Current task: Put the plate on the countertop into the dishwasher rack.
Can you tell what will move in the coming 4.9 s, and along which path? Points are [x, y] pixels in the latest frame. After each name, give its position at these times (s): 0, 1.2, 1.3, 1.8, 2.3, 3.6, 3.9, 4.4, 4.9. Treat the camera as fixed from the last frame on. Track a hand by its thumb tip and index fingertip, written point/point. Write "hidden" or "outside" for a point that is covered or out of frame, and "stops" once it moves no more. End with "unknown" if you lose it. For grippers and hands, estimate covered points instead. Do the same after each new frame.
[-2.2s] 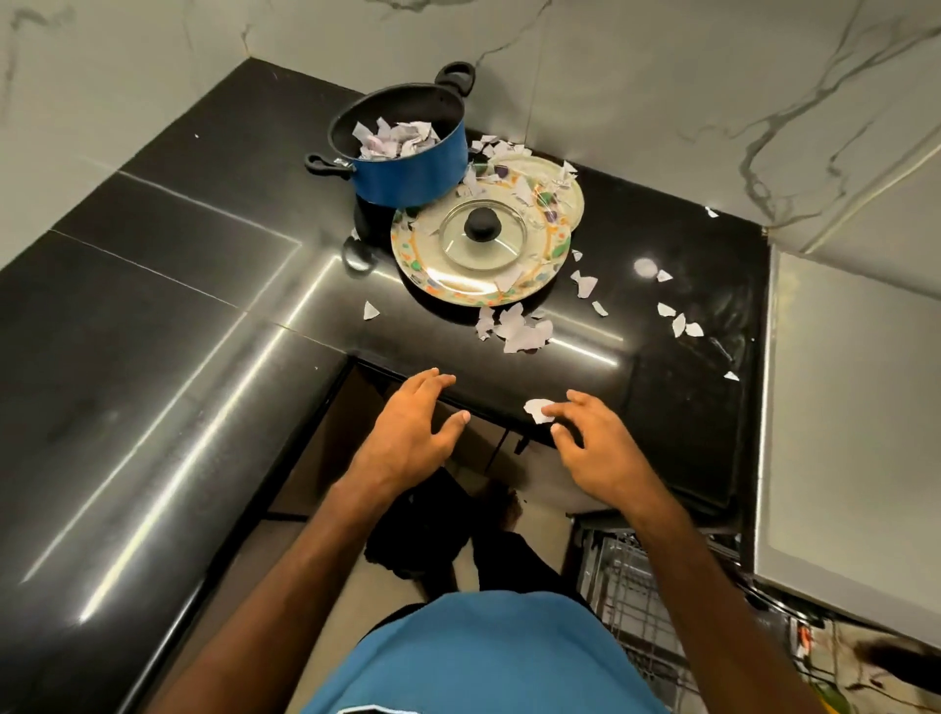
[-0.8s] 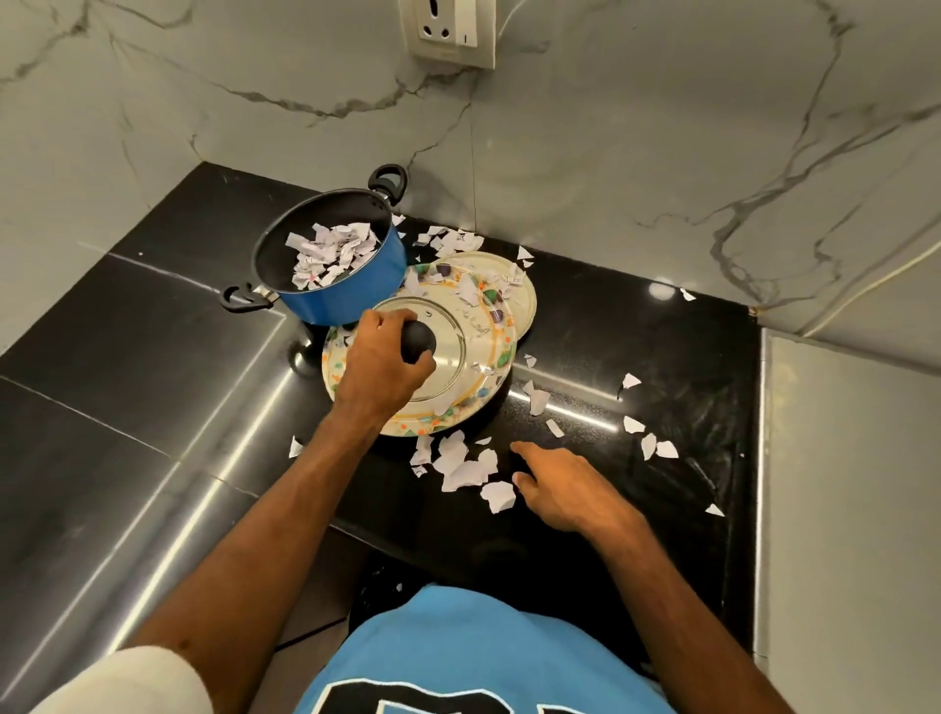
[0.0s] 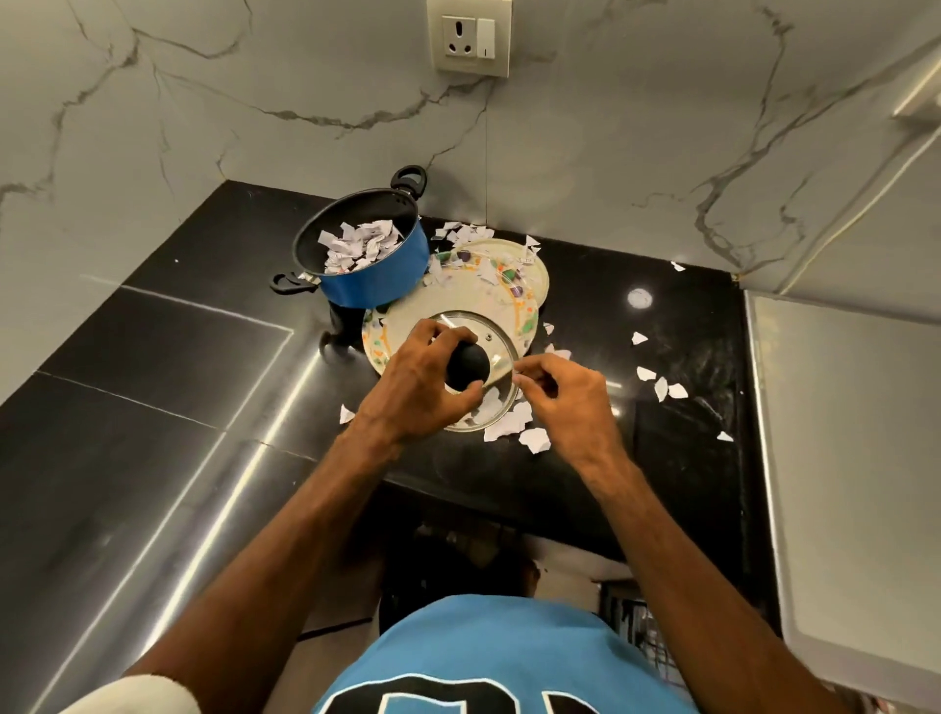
small glass lid with black knob: [469, 371] [620, 684] outside outside outside [690, 646] [705, 660] outside outside
left hand: [481, 390]/[469, 339] [616, 694]/[607, 621] [652, 708]/[657, 626] outside outside [676, 675]/[678, 654] [684, 681]/[694, 658] outside outside
right hand: [517, 378]/[517, 365] [677, 662]/[661, 634] [709, 708]/[690, 670] outside outside outside outside outside outside

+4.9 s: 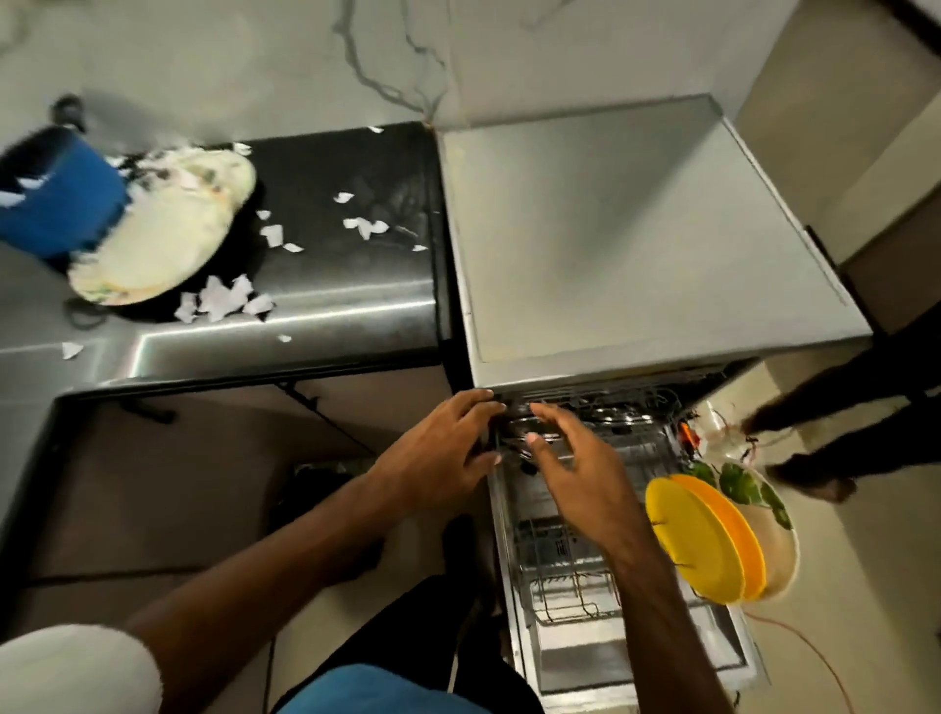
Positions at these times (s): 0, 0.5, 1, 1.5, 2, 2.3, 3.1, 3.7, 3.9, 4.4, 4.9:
large plate with colorful patterned rim: [157, 236] [157, 236] [157, 236] [157, 236] [157, 236] [157, 228] [219, 222] [227, 214] [241, 219] [161, 208] [170, 171]
left hand: [501, 456]/[503, 399] [314, 425]/[299, 370] [170, 383]/[164, 342] [134, 345]/[134, 314] [157, 281]/[151, 270] [160, 265]/[158, 266] [125, 245]/[160, 251] [79, 199]/[138, 215] [88, 193]/[157, 229] [31, 193]/[90, 218] [43, 163]/[90, 183]
right hand: [531, 435]/[532, 405] [398, 410]/[393, 378] [256, 365]/[255, 337] [197, 316]/[199, 295] [184, 237]/[198, 252] [198, 235]/[197, 238] [264, 216]/[257, 223] [159, 231]/[133, 212] [115, 194]/[103, 157] [205, 172]/[237, 149] [101, 179]/[117, 132]

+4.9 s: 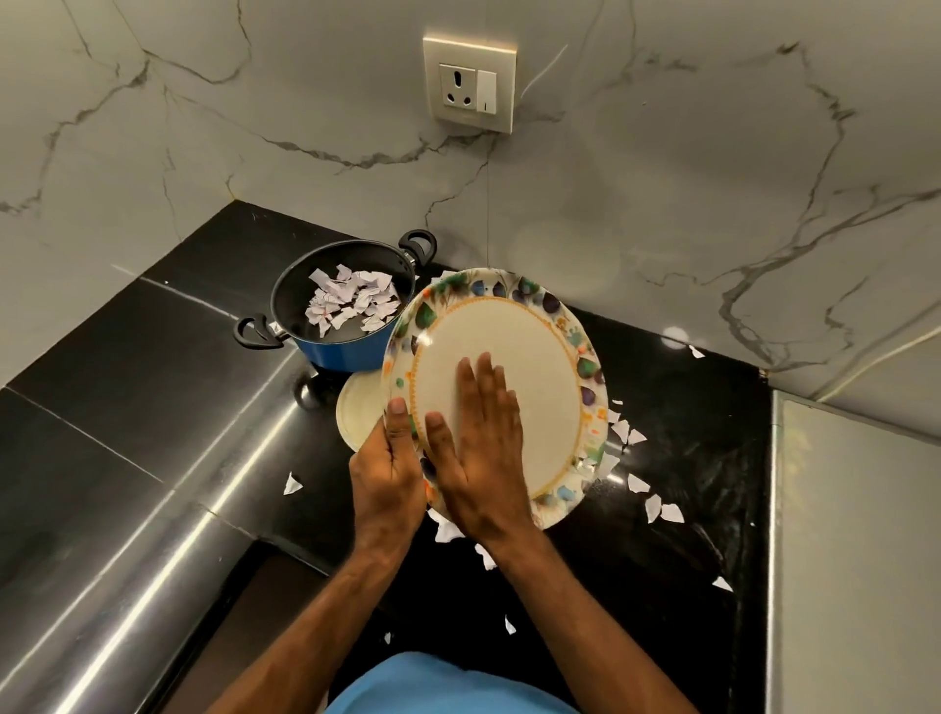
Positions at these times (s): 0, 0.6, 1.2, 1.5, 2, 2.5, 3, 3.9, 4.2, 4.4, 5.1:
large plate with colorful patterned rim: [494, 397] [443, 396] [454, 554] [490, 711] outside outside outside outside outside outside outside
left hand: [398, 406]/[421, 413] [332, 404]/[367, 413] [341, 518]/[355, 527] [374, 647]/[389, 644] outside outside outside outside outside outside outside
right hand: [435, 418]/[473, 359] [566, 449]/[594, 427] [600, 567]/[592, 553] outside outside outside outside outside outside outside outside

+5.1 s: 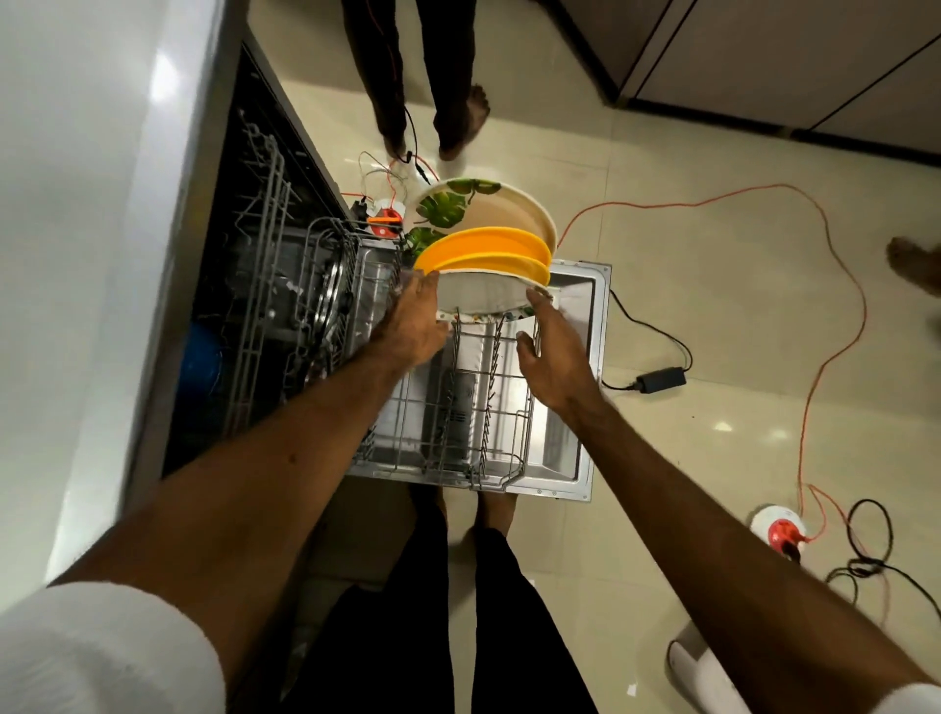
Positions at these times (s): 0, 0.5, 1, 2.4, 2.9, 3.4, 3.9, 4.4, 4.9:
left hand: [446, 328]/[434, 272] [451, 459]/[409, 371] outside/[109, 674] outside outside outside outside outside outside
right hand: [522, 336]/[531, 290] [521, 413]/[538, 333] [274, 693]/[249, 537] outside outside outside outside unknown

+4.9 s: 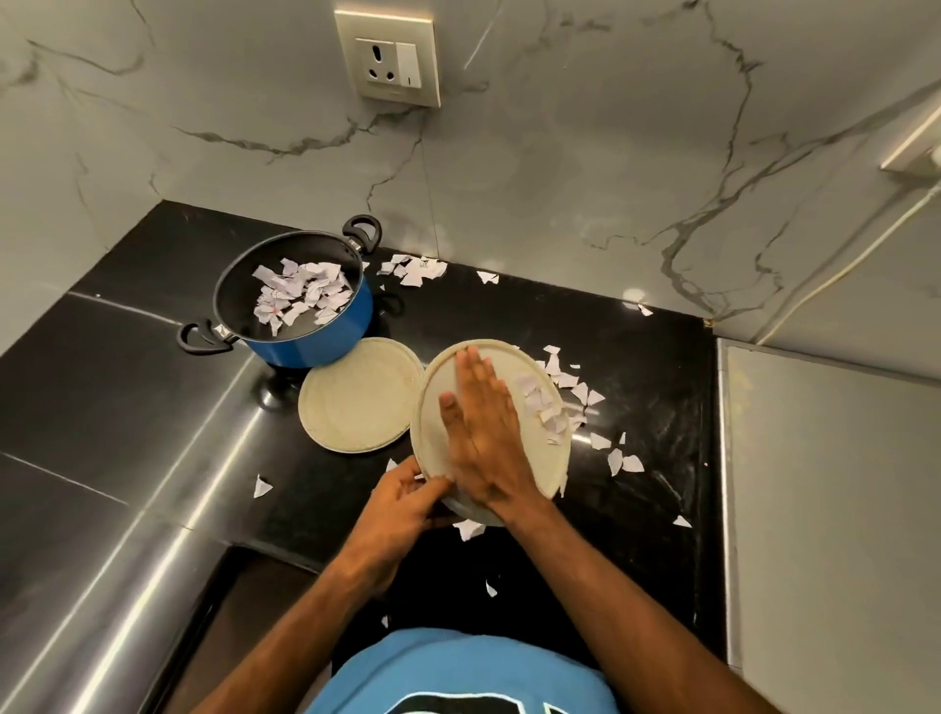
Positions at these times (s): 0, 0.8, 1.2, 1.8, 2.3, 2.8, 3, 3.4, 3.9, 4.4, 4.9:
medium beige speckled plate: [490, 430] [449, 398] [484, 502] outside outside outside outside outside outside outside outside
left hand: [451, 477]/[462, 463] [421, 461]/[418, 442] [394, 489]/[418, 497] outside outside outside outside outside outside outside outside
right hand: [446, 395]/[467, 350] [491, 482]/[500, 436] [572, 489]/[571, 464] outside outside outside outside outside outside outside outside

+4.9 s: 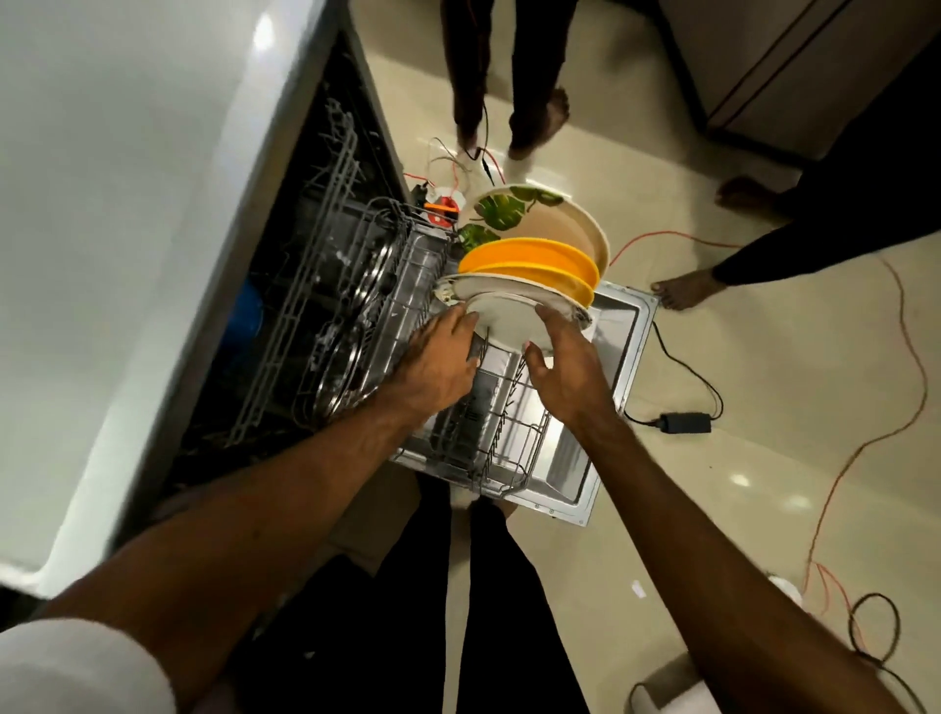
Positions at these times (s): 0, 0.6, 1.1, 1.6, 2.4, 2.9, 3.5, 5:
small beige speckled plate: outside outside outside outside outside outside outside [89, 650]
left hand: [478, 356]/[473, 307] [294, 537]/[224, 452] outside outside outside outside outside outside
right hand: [530, 347]/[542, 309] [335, 472]/[335, 366] outside outside outside outside outside outside

